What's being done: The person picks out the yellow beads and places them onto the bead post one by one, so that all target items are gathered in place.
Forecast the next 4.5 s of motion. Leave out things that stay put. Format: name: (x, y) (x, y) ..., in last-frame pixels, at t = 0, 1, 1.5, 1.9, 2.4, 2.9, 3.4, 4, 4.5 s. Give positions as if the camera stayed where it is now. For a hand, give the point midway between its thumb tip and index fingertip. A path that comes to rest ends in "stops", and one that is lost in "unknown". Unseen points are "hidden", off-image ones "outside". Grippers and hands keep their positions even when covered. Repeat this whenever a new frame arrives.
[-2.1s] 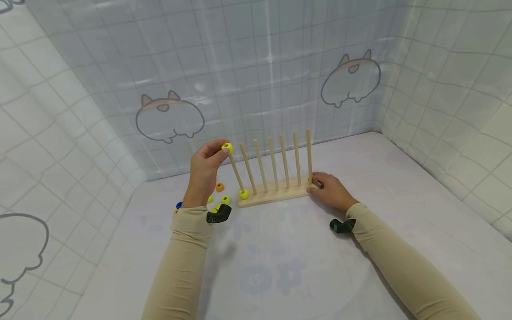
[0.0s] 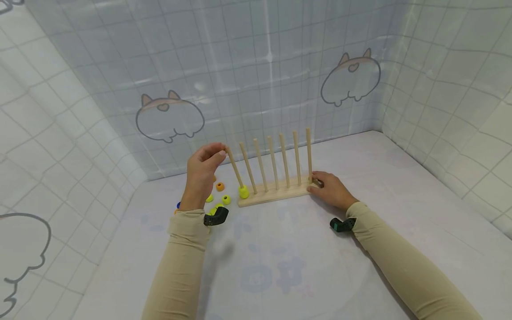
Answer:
left hand: (216, 149) (193, 187) (189, 199) (185, 205) (187, 214) (192, 220) (197, 227) stops

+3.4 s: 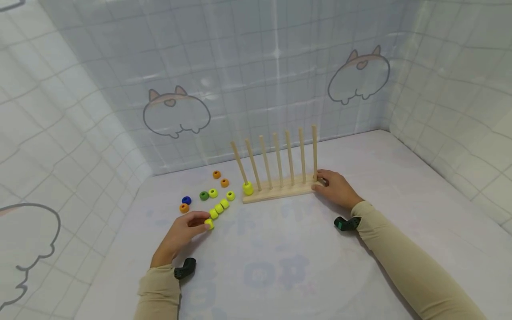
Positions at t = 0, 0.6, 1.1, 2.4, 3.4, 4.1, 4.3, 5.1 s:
yellow bead: (210, 224) (209, 224) (206, 221) (200, 213) (200, 211) (201, 209) (201, 209) (208, 196)
left hand: (201, 222) (201, 224) (199, 221) (192, 209) (192, 208) (193, 207) (193, 207) (198, 195)

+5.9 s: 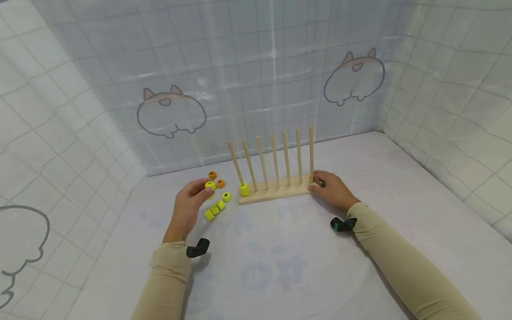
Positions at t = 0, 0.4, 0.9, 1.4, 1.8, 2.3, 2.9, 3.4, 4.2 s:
yellow bead: (210, 186) (215, 180) (223, 172) (222, 166) (224, 162) (220, 154) (218, 143) (219, 140) (224, 138)
left hand: (201, 184) (206, 179) (214, 171) (214, 165) (216, 160) (212, 152) (209, 141) (210, 137) (215, 136)

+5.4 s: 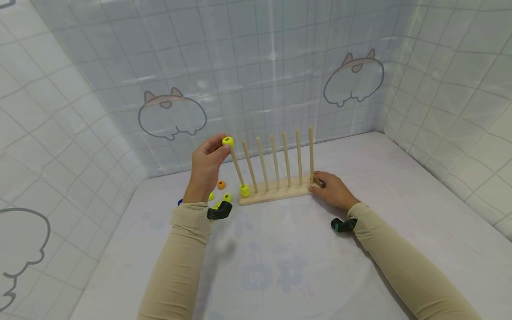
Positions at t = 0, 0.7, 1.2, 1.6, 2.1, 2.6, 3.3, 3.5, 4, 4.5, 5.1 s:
yellow bead: (228, 142) (229, 143) (229, 143) (229, 145) (230, 146) (243, 184) stops
left hand: (220, 140) (221, 141) (221, 140) (222, 141) (222, 141) (219, 142) (210, 167) (206, 174) (194, 191) (194, 204) (200, 210)

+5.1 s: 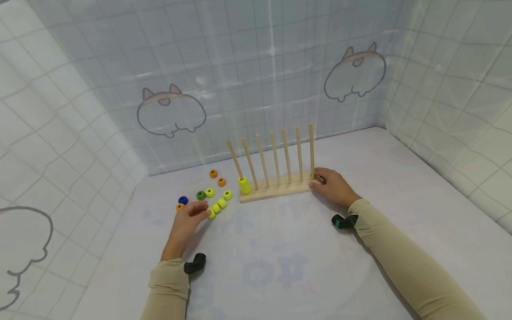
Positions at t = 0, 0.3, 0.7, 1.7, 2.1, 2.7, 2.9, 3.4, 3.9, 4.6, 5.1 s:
yellow bead: (211, 213) (210, 212) (210, 212) (205, 207) (204, 207) (204, 204) (205, 203) (205, 193) (209, 184) (212, 177) (216, 171)
left hand: (200, 208) (202, 211) (201, 211) (196, 204) (198, 204) (197, 204) (197, 203) (195, 193) (200, 184) (205, 176) (207, 169)

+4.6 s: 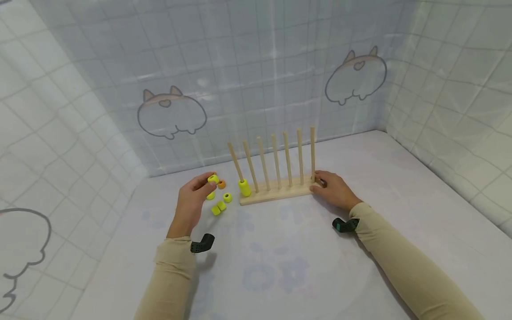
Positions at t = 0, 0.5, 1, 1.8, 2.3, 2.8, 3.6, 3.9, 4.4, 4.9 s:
yellow bead: (213, 180) (216, 172) (218, 168) (218, 157) (218, 154) (220, 148) (221, 143) (221, 142) (225, 140) (225, 140)
left hand: (205, 178) (207, 171) (210, 165) (209, 156) (210, 151) (211, 147) (213, 141) (213, 140) (217, 138) (218, 137)

